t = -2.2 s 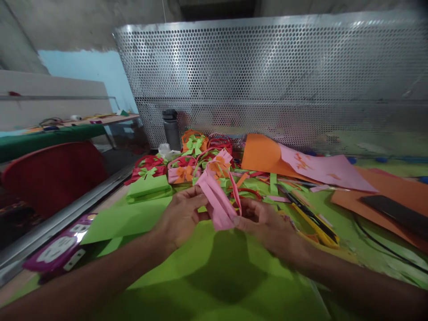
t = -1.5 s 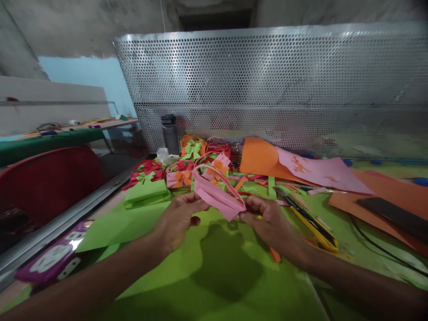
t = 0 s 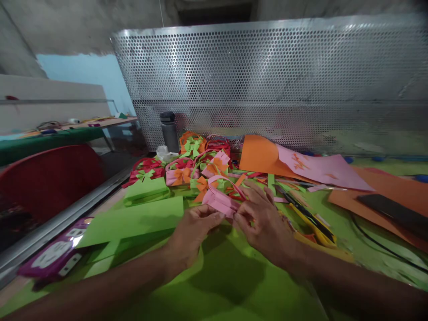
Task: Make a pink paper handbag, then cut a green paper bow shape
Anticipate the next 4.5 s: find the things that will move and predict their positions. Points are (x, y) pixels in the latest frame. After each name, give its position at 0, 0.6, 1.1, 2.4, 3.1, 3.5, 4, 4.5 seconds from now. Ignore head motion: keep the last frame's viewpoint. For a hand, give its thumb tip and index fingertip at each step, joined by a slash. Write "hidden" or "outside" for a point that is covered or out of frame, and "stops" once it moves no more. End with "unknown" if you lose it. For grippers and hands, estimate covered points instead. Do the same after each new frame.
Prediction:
pink paper handbag: (221, 202) (223, 201) (223, 202) (216, 187) (218, 192) (223, 193) (230, 188) (229, 191)
left hand: (227, 215)/(227, 215) (230, 212)/(230, 213) (233, 217)/(228, 218) (217, 195)/(212, 194) (216, 196)/(210, 197) (219, 202)/(217, 201) (206, 194)/(208, 191) (210, 196)/(209, 195)
right hand: (241, 212)/(244, 224) (245, 211)/(248, 223) (246, 214)/(248, 226) (238, 205)/(239, 216) (235, 205)/(235, 217) (242, 198)/(246, 217) (248, 190)/(255, 205) (248, 192)/(252, 209)

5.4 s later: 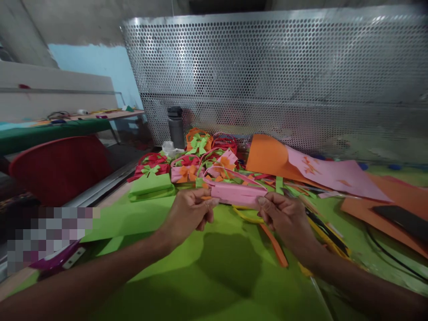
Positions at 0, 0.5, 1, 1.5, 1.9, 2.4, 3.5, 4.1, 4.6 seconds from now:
pink paper handbag: (237, 195) (234, 196) (236, 197) (232, 202) (227, 204) (221, 198) (230, 207) (233, 218) (237, 227)
left hand: (220, 199)/(216, 208) (217, 198)/(212, 206) (217, 197)/(207, 212) (226, 199)/(236, 207) (221, 196)/(226, 199) (219, 192)/(219, 195) (230, 222)/(231, 179) (224, 226)/(232, 193) (231, 234)/(238, 202)
right hand: (257, 198)/(265, 218) (253, 202)/(259, 220) (258, 202)/(268, 219) (252, 209)/(261, 229) (246, 220)/(257, 241) (243, 226)/(246, 236) (251, 225)/(251, 201) (252, 222)/(248, 219) (242, 235)/(244, 225)

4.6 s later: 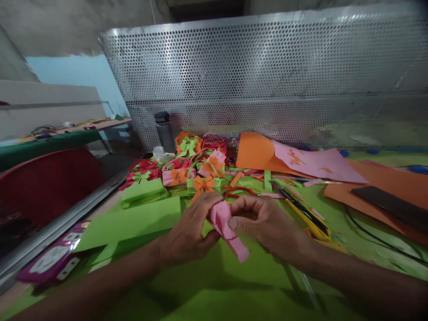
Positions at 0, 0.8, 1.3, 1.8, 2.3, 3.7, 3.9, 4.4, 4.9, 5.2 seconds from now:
pink paper handbag: (222, 220) (223, 226) (218, 222) (215, 222) (212, 220) (219, 221) (220, 222) (224, 228) (215, 218) (218, 222)
left hand: (220, 229)/(222, 198) (230, 238)/(231, 204) (221, 235)/(223, 194) (226, 243)/(224, 198) (223, 239)/(220, 195) (229, 228)/(227, 202) (229, 229)/(226, 202) (223, 234)/(230, 206) (226, 226)/(215, 193) (225, 229)/(219, 207)
right hand: (224, 226)/(227, 218) (224, 221)/(229, 217) (236, 217)/(230, 217) (239, 223)/(221, 220) (234, 229)/(217, 218) (231, 228)/(230, 231) (230, 228)/(233, 233) (234, 225)/(233, 230) (237, 219)/(232, 222) (239, 227)/(230, 228)

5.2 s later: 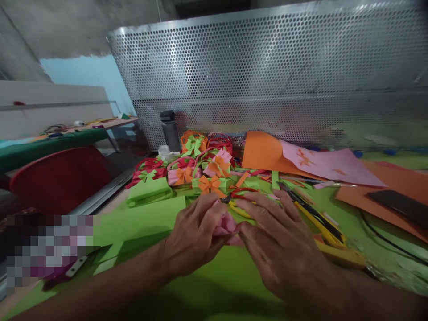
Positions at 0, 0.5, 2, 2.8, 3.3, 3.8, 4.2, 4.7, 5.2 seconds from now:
pink paper handbag: (225, 225) (227, 227) (222, 224) (229, 237) (231, 239) (229, 236) (228, 233) (228, 229) (227, 228)
left hand: (232, 231)/(226, 209) (232, 231)/(227, 214) (227, 231)/(222, 198) (239, 245)/(235, 213) (245, 253)/(242, 213) (245, 248)/(240, 207) (241, 239)/(237, 202) (234, 234)/(236, 203) (235, 235)/(232, 200)
right hand: (248, 231)/(239, 231) (247, 230)/(238, 230) (239, 235)/(237, 227) (239, 231)/(238, 235) (239, 234)/(235, 235) (238, 235)/(234, 237) (234, 238)/(231, 238) (231, 231)/(229, 220) (234, 237)/(226, 226)

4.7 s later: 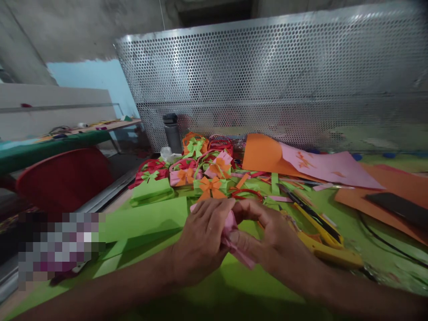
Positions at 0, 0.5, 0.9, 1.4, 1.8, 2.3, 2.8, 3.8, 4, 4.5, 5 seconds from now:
pink paper handbag: (229, 227) (227, 227) (232, 234) (217, 208) (203, 205) (216, 210) (218, 204) (216, 207) (218, 209) (218, 209) (217, 206)
left hand: (234, 232)/(236, 203) (236, 234)/(233, 200) (241, 240)/(238, 199) (226, 217)/(219, 182) (209, 191)/(209, 184) (211, 194)/(219, 201) (206, 190)/(214, 193) (211, 194)/(219, 201) (212, 195)/(222, 203) (213, 197)/(222, 204) (211, 193)/(220, 198)
right hand: (231, 229)/(229, 219) (234, 235)/(226, 225) (235, 220)/(235, 228) (243, 212)/(237, 209) (232, 237)/(234, 207) (228, 243)/(227, 210) (234, 227)/(232, 203) (235, 226)/(235, 217) (234, 226)/(232, 218) (236, 223)/(234, 225) (235, 220)/(232, 218)

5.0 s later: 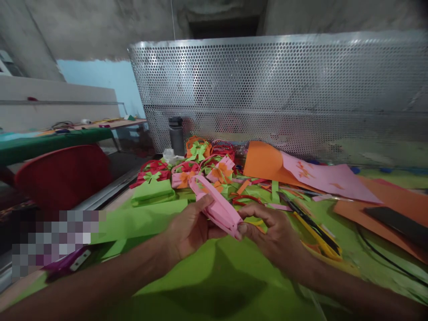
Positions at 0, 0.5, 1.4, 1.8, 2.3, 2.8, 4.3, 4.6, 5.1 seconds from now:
left hand: (214, 197)/(222, 202) (213, 198)/(221, 203) (213, 198)/(221, 204) (214, 200)/(221, 206) (213, 199)/(221, 204) (216, 197)/(223, 200) (223, 204)/(221, 204) (226, 207)/(224, 202) (228, 213)/(220, 220)
right hand: (238, 225)/(235, 223) (237, 228)/(235, 223) (236, 231)/(232, 224) (233, 236)/(232, 224) (235, 230)/(233, 219) (239, 223)/(238, 217) (240, 218)/(239, 193) (248, 207)/(243, 184) (218, 207)/(210, 202)

